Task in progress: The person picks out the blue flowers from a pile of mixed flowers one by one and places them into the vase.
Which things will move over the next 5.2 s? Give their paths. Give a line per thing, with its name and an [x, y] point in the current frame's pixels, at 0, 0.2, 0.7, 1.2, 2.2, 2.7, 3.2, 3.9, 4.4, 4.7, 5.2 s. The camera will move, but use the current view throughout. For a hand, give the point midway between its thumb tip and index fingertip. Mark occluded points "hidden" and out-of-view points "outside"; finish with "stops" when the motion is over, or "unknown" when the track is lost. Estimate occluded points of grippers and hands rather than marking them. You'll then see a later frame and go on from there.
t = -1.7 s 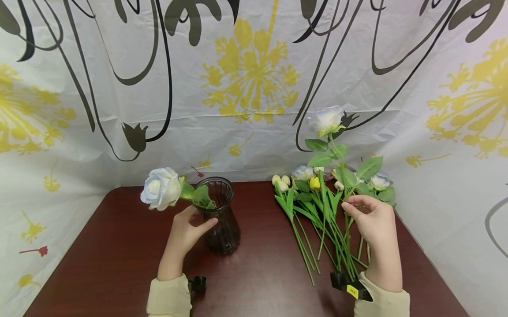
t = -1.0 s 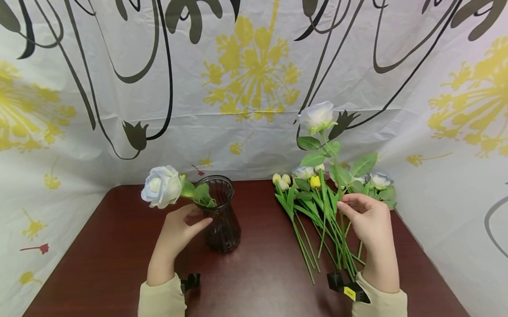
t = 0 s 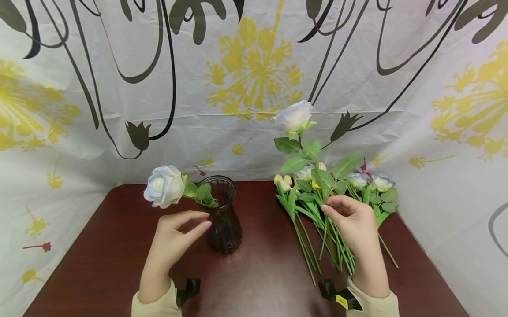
pale blue rose with leafy stem: [310, 162] [301, 163] [283, 168] [264, 172] [233, 187] [225, 194] [221, 197] [217, 201] [209, 200] [199, 198] [180, 198]
left hand: [214, 221] [216, 219] [221, 215] [224, 214] [233, 217] [231, 219] [237, 218] [243, 219] [236, 217] [228, 214] [213, 212]
right hand: [328, 205] [321, 206] [305, 212] [290, 217] [270, 230] [262, 234] [259, 237] [255, 241] [256, 239] [259, 229] [250, 225]

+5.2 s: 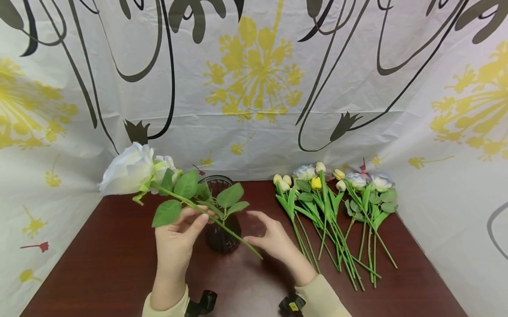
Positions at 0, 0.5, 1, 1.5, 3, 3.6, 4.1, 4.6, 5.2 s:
pale blue rose with leafy stem: [179, 198] [165, 198] [153, 197] [146, 198] [113, 203] [104, 204] [96, 203] [87, 207] [79, 213]
left hand: [213, 212] [198, 210] [186, 208] [179, 204] [154, 200] [145, 200] [135, 201] [123, 203] [114, 205]
right hand: [250, 225] [242, 226] [237, 227] [237, 227] [236, 231] stops

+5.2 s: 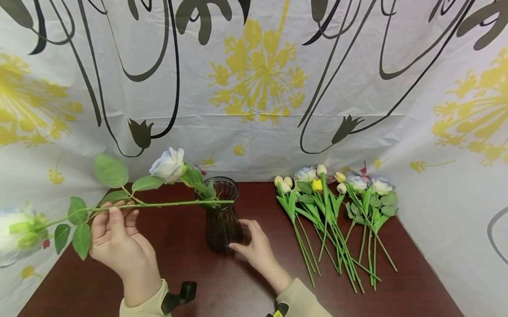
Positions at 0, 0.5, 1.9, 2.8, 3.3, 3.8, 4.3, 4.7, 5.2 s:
pale blue rose with leafy stem: [85, 210] [87, 209] [101, 205] [126, 198] [162, 191] stops
left hand: [119, 204] [123, 203] [145, 198] [168, 196] [201, 198] stops

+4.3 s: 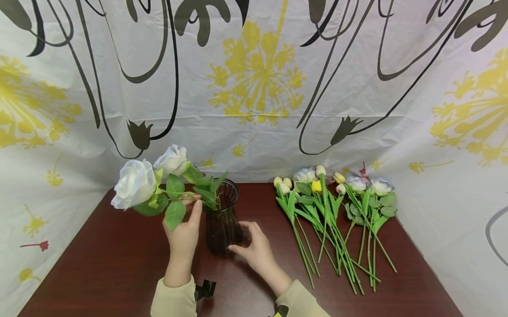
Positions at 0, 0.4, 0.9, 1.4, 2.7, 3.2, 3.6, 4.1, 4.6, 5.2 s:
left hand: [204, 199] [201, 198] [202, 198] [201, 196] [222, 210] stops
right hand: [238, 235] [238, 235] [239, 235] [239, 236] [245, 234] [260, 226] [276, 218] [314, 206] [349, 205] [377, 215]

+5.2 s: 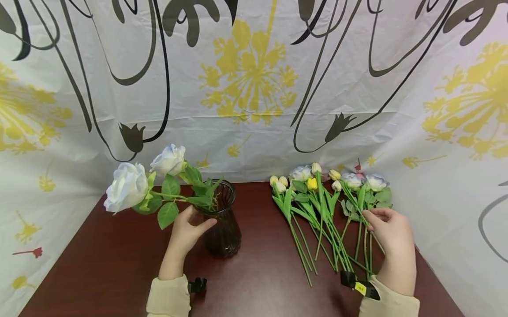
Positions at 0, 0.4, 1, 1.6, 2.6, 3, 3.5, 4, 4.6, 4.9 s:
right hand: [372, 211] [376, 220] [373, 231] [374, 235] [369, 241] [370, 245] [370, 246] [373, 244] [372, 241] [374, 236]

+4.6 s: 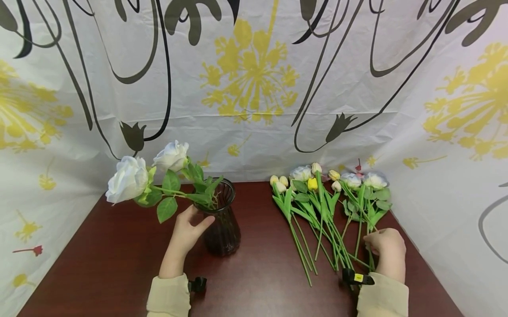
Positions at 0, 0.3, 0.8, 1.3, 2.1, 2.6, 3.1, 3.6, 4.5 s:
pale blue rose with leafy stem: [372, 203] [373, 201] [374, 199] [377, 194] [377, 171] [372, 164] [353, 153] [338, 152] [306, 150]
right hand: [372, 241] [374, 236] [380, 231] [384, 222] [383, 211] [379, 206] [363, 202] [351, 202] [331, 204]

